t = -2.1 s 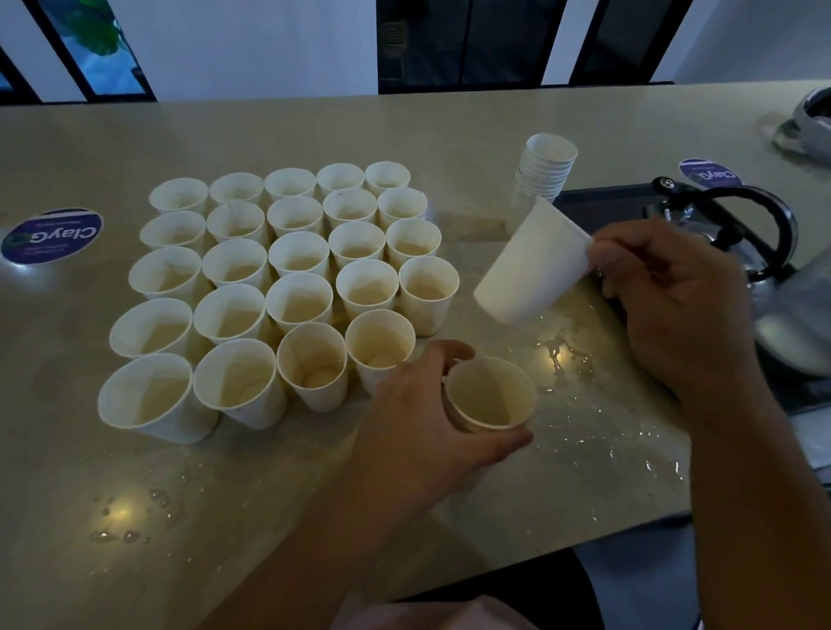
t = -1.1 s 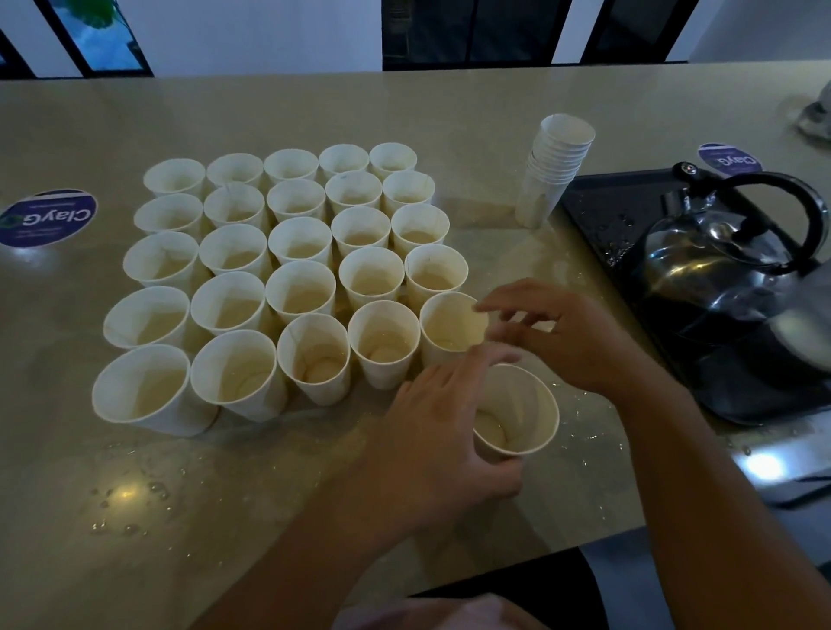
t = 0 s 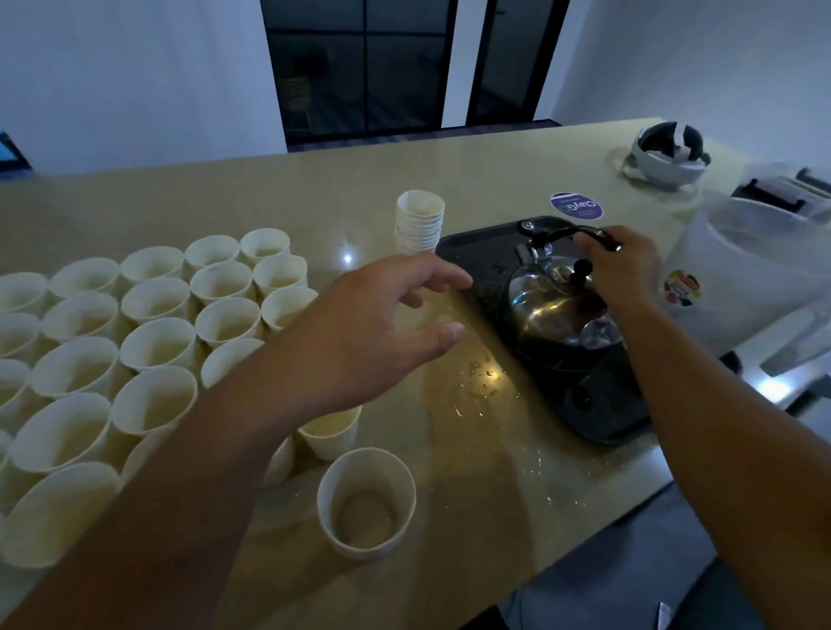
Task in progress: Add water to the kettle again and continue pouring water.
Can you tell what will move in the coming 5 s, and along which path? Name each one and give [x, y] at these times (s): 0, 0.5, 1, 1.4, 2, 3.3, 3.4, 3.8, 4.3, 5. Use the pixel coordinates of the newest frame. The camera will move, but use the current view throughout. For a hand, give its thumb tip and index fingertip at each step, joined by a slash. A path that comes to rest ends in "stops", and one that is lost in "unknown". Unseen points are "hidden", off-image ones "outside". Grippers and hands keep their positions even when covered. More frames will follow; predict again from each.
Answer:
steel kettle with black handle: [561, 296] [547, 291] [441, 368] [415, 381] [408, 393] [548, 295] [562, 290] [566, 291] [531, 310] [531, 310]
left hand: [465, 323]/[476, 275] [388, 280]/[397, 247] [339, 305]/[345, 270] [347, 341]/[354, 307] [347, 353]/[356, 326] [547, 218]/[550, 173] [552, 229]/[558, 194] [521, 286]/[534, 261] [453, 354]/[471, 328] [424, 568]/[377, 408]
right hand: [579, 232]/[583, 239] [566, 205]/[574, 189] [454, 267]/[453, 236] [408, 299]/[399, 268] [390, 315]/[374, 282] [591, 193]/[598, 182] [593, 198]/[599, 188] [594, 211]/[595, 208] [535, 223]/[541, 212] [388, 440]/[387, 434]

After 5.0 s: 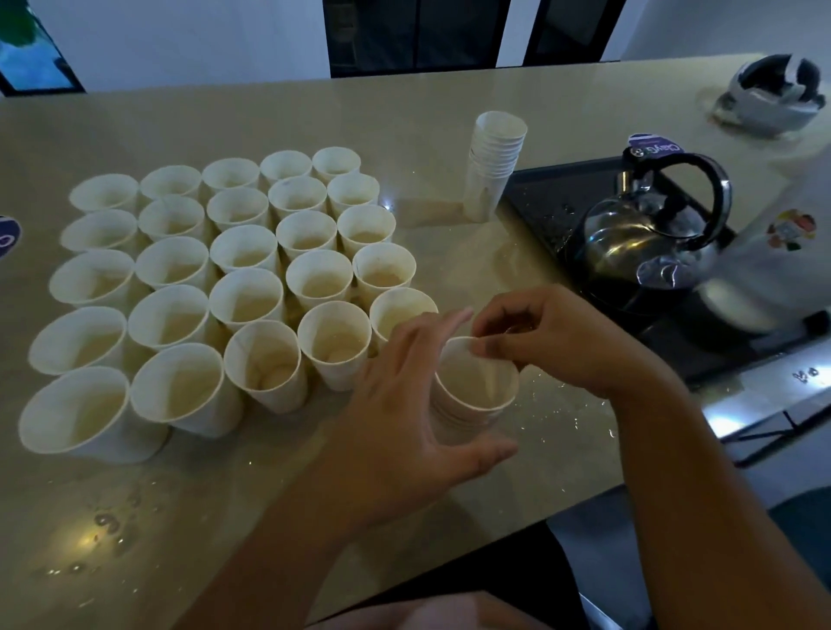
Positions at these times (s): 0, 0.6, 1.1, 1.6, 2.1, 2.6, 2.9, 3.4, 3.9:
steel kettle with black handle: [643, 240] [643, 240] [643, 240] [643, 240] [643, 240] [643, 240] [643, 240] [680, 210] [685, 190]
short stack of white paper cups: [470, 390] [472, 344] [507, 340] [529, 374] [520, 363] [528, 368] [518, 371] stops
white paper cup: hidden hidden hidden [552, 197] [463, 232] [478, 228] stops
left hand: [522, 453]/[482, 304] [509, 336]/[465, 277] [562, 336]/[510, 285] [587, 402]/[533, 315] [575, 391]/[517, 302] [558, 412]/[547, 301] [628, 387]/[606, 266] [610, 266]/[613, 239] [487, 179]/[517, 150]
right hand: [473, 349]/[472, 344] [535, 284]/[501, 288] [561, 264]/[541, 268] [601, 170]/[589, 167] [475, 235]/[470, 226] [563, 176]/[568, 145] [676, 155]/[716, 128] [684, 147]/[684, 156] [657, 115]/[668, 102]

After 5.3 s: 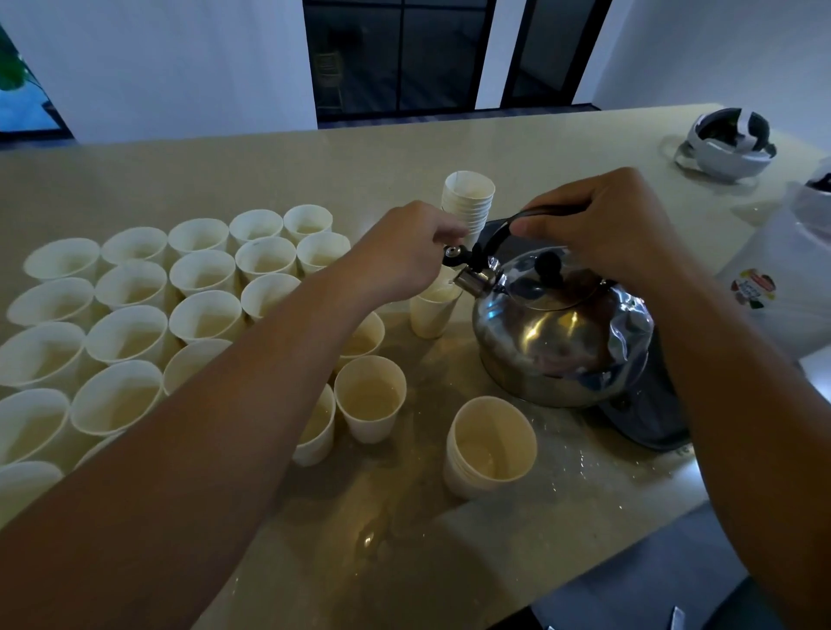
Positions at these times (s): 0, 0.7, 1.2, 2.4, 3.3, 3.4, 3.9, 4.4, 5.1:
steel kettle with black handle: [561, 322] [630, 273] [626, 292] [627, 304] [627, 304] [627, 304] [627, 304] [627, 304] [692, 265]
white paper cup: hidden hidden hidden hidden [511, 302] [494, 325] [455, 351] stops
left hand: [434, 239]/[470, 226] [548, 234]/[587, 226] [537, 316]/[565, 299] [530, 465]/[471, 389] [545, 496]/[495, 390] [541, 495]/[496, 391] [565, 510]/[529, 400] [650, 337]/[643, 320] [559, 292]/[568, 280]
right hand: [518, 222]/[521, 211] [665, 180]/[661, 178] [658, 213]/[652, 221] [508, 380]/[490, 385] [554, 278]/[553, 279] [510, 311]/[518, 307] [475, 351]/[475, 321] [656, 227]/[675, 213] [658, 203]/[655, 201]

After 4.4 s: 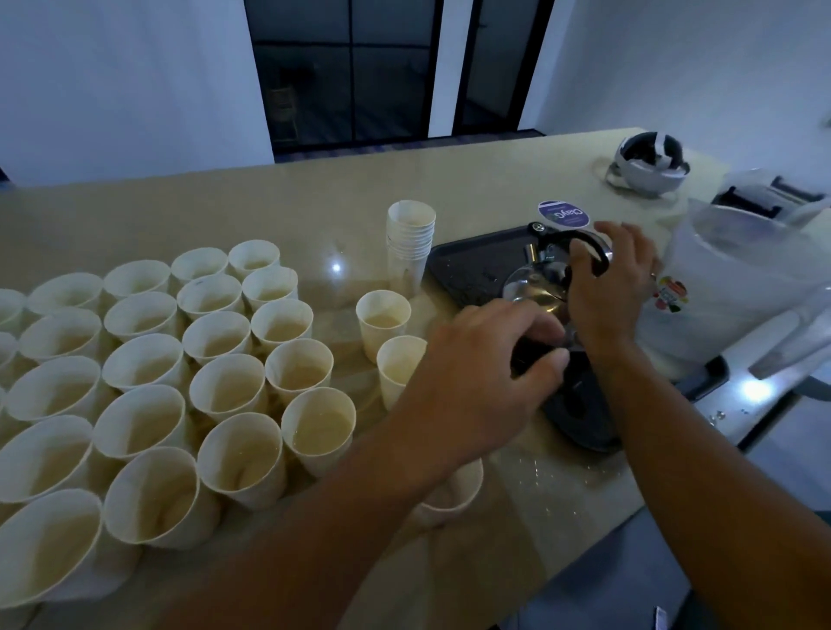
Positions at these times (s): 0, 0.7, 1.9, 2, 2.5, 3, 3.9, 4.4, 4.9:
steel kettle with black handle: [548, 286] [560, 296] [524, 358] [528, 359] [543, 364] [539, 368] [567, 307] [556, 311] [554, 315]
left hand: [565, 349]/[560, 333] [488, 312]/[496, 299] [454, 300]/[449, 288] [454, 301]/[451, 288] [461, 305]/[459, 294] [462, 308]/[462, 295] [561, 255]/[558, 205] [552, 264]/[548, 219] [510, 259]/[521, 255]
right hand: [579, 244]/[594, 231] [579, 223]/[577, 220] [487, 274]/[479, 254] [487, 274]/[479, 255] [494, 281]/[482, 261] [498, 283]/[490, 266] [574, 214]/[573, 208] [566, 231]/[564, 228] [515, 252]/[508, 251]

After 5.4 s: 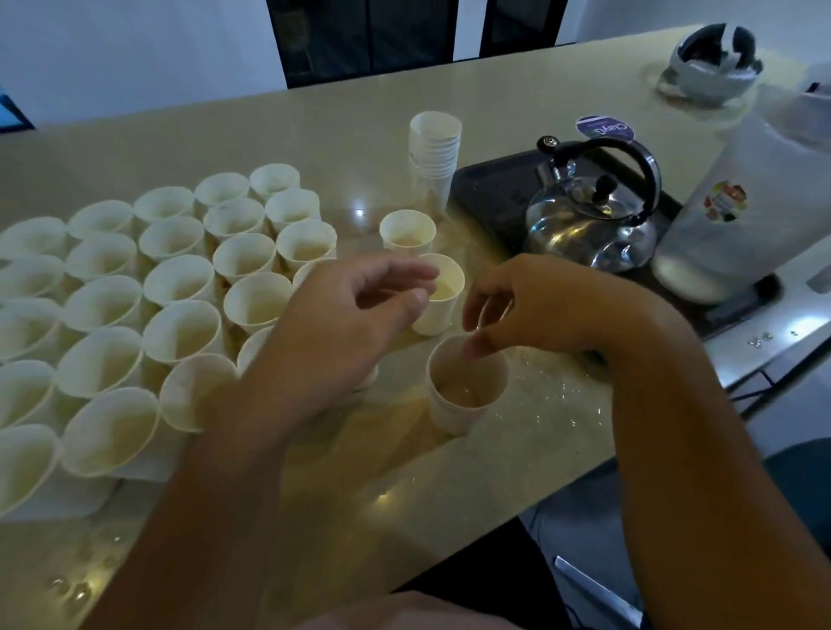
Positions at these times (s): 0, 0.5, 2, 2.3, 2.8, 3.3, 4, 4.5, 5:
steel kettle with black handle: [591, 221] [591, 221] [591, 221] [591, 221] [591, 221] [596, 218] [647, 239] [654, 260] [669, 265]
short stack of white paper cups: [465, 384] [458, 355] [475, 353] [478, 364] [491, 355] stops
white paper cup: hidden hidden [528, 214] [496, 279] stops
left hand: [428, 292]/[442, 262] [499, 382]/[445, 301] [514, 384]/[467, 300] [514, 402]/[487, 310] [550, 321]/[545, 262] [545, 215]/[556, 192] [496, 179]/[529, 159] [503, 190]/[532, 187] [516, 195]/[545, 195]
right hand: [460, 350]/[461, 329] [473, 316]/[471, 311] [571, 209]/[566, 190] [507, 298]/[502, 282] [636, 172]/[655, 148] [632, 149]/[633, 139] [657, 109]/[662, 107] [624, 136]/[632, 129] [631, 140]/[639, 133]

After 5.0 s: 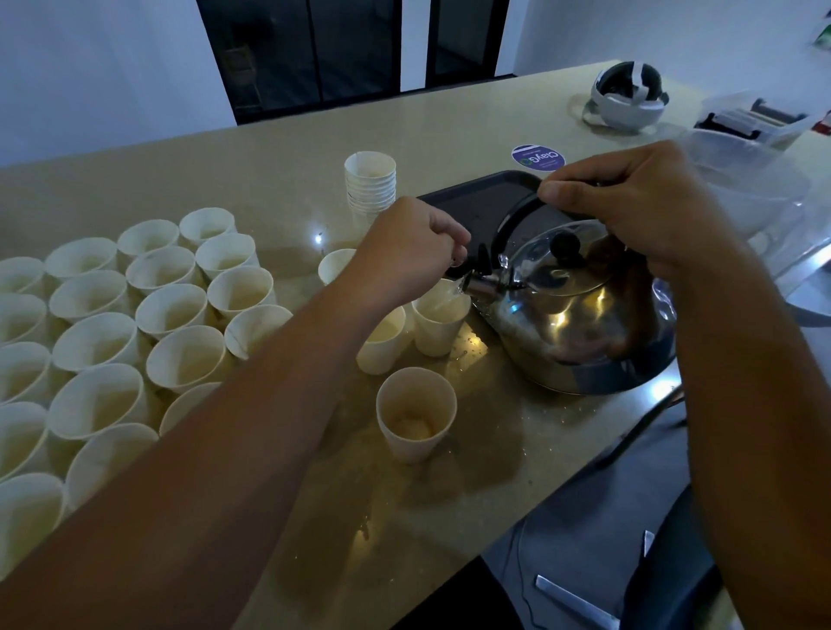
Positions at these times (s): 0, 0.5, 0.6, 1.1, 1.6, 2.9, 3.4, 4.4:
steel kettle with black handle: [582, 303] [569, 309] [564, 297] [532, 241] [515, 248] [498, 247] stops
short stack of white paper cups: [415, 413] [415, 413] [415, 413] [415, 413] [415, 413] [368, 397] [372, 381] [422, 403]
left hand: [443, 236]/[471, 234] [462, 226]/[489, 210] [467, 211]/[498, 187] [458, 265]/[491, 250] [457, 422]/[432, 333] [414, 387]/[384, 341] [432, 390]/[384, 332] [466, 437]/[424, 355]
right hand: [540, 183]/[547, 176] [570, 171]/[565, 175] [584, 152]/[584, 160] [581, 147]/[572, 145] [558, 177]/[551, 176] [418, 360]/[404, 363] [427, 344]/[409, 341] [425, 239]/[421, 231]

